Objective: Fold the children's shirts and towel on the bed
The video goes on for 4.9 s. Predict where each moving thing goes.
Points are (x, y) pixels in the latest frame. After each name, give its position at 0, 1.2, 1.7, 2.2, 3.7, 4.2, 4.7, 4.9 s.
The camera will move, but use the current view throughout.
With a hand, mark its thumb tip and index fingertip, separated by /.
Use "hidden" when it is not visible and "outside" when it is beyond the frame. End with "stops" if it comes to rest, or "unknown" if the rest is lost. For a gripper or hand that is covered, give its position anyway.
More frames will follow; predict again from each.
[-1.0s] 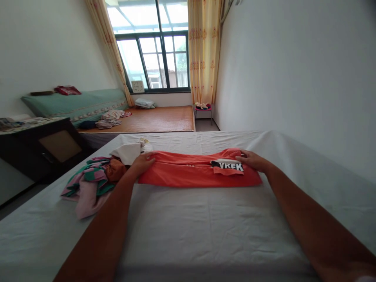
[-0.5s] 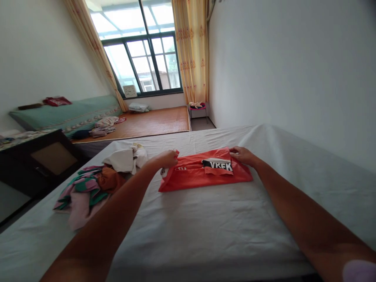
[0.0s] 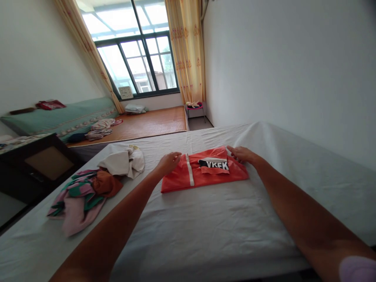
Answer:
coral red T-shirt: (204, 170) (165, 181) (172, 178) (175, 176) (282, 160) stops
white T-shirt with cartoon print: (123, 161) (123, 161) (123, 161) (123, 161) (121, 164) (148, 161) (173, 150) (172, 173)
right hand: (226, 148)/(230, 158) (166, 149)/(167, 149) (179, 170)/(177, 165) (185, 162)/(186, 160) (231, 153)/(226, 148) unknown

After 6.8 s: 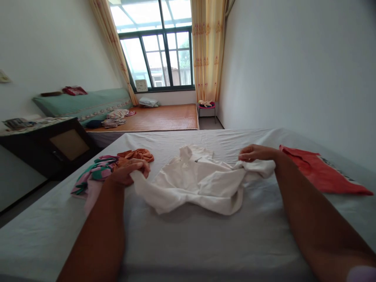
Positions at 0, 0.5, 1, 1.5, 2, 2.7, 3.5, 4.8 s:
white T-shirt with cartoon print: (200, 180) (194, 186) (197, 173) (190, 164) (188, 152) (193, 154) (200, 145) (195, 162)
left hand: (140, 159)/(143, 164) (174, 164)/(173, 159) (162, 151)/(160, 142) (161, 177)/(162, 165) (158, 171)/(156, 161) (163, 162)/(166, 158) (150, 104)/(151, 103) unknown
right hand: (241, 157)/(242, 160) (229, 165)/(236, 168) (236, 145)/(235, 143) (228, 189)/(219, 178) (236, 133)/(236, 133) (240, 127)/(240, 128) (245, 88)/(243, 93) (244, 158)/(246, 165)

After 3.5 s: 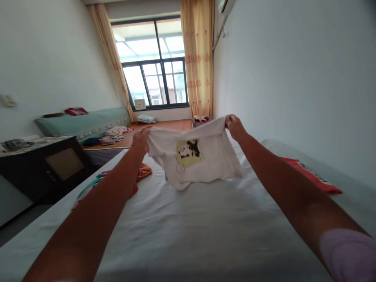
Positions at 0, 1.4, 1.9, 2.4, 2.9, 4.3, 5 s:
white T-shirt with cartoon print: (194, 155) (191, 172) (198, 162) (198, 169) (195, 168) (196, 168) (193, 171)
right hand: (226, 109)/(226, 112) (234, 165)/(236, 172) (236, 159)/(234, 161) (237, 171)/(240, 173) (237, 170)/(241, 174) (210, 189)/(205, 178) (229, 174)/(226, 169)

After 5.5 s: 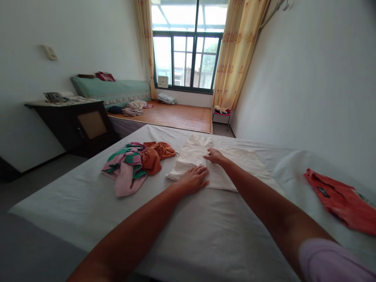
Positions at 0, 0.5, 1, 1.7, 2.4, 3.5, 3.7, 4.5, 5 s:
left hand: (209, 183)/(210, 173) (190, 167)/(188, 162) (187, 163)/(190, 155) (194, 168)/(192, 160) (193, 167)/(191, 160) (193, 167)/(190, 159) (192, 167)/(190, 160) (183, 160)/(185, 152) (188, 152)/(189, 153)
right hand: (201, 156)/(205, 153) (211, 165)/(211, 169) (217, 170)/(209, 170) (207, 162)/(204, 158) (208, 158)/(202, 155) (208, 143)/(211, 141) (207, 140)/(206, 138) (241, 154)/(235, 150) (258, 151)/(256, 148)

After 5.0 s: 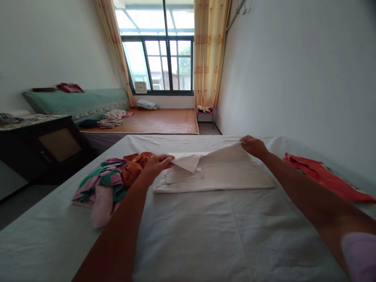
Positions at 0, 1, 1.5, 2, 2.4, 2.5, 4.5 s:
left hand: (173, 160)/(175, 160) (176, 179)/(175, 178) (170, 171)/(177, 165) (172, 171)/(174, 169) (166, 163)/(168, 161) (169, 167)/(171, 164) (186, 176)/(187, 170)
right hand: (243, 145)/(240, 142) (244, 153)/(244, 153) (197, 174)/(192, 171) (202, 169)/(202, 170) (204, 168)/(202, 173) (201, 171)/(198, 173) (174, 160)/(173, 155)

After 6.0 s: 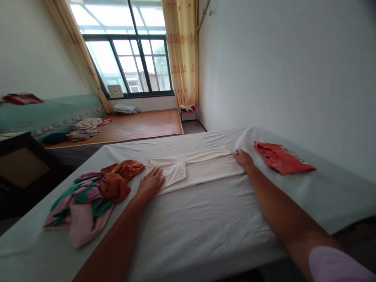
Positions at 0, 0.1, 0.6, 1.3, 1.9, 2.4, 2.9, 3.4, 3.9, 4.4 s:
white T-shirt with cartoon print: (197, 168) (196, 168) (195, 170) (182, 172) (181, 172) (177, 173) (158, 178) (157, 178) (167, 176) (189, 170)
left hand: (164, 177)/(163, 170) (164, 177)/(163, 170) (164, 177)/(163, 170) (163, 178)/(162, 171) (163, 178)/(163, 171) (153, 172)/(156, 168) (142, 165)/(147, 167) (148, 168)/(153, 166) (150, 163)/(161, 158) (161, 169)/(168, 168)
right hand: (233, 153)/(234, 152) (231, 152)/(235, 154) (226, 154)/(233, 155) (189, 156)/(192, 155) (199, 174)/(199, 173) (196, 160)/(194, 158) (153, 159)/(153, 158) (156, 195)/(150, 181) (165, 171)/(163, 163) (228, 159)/(227, 156)

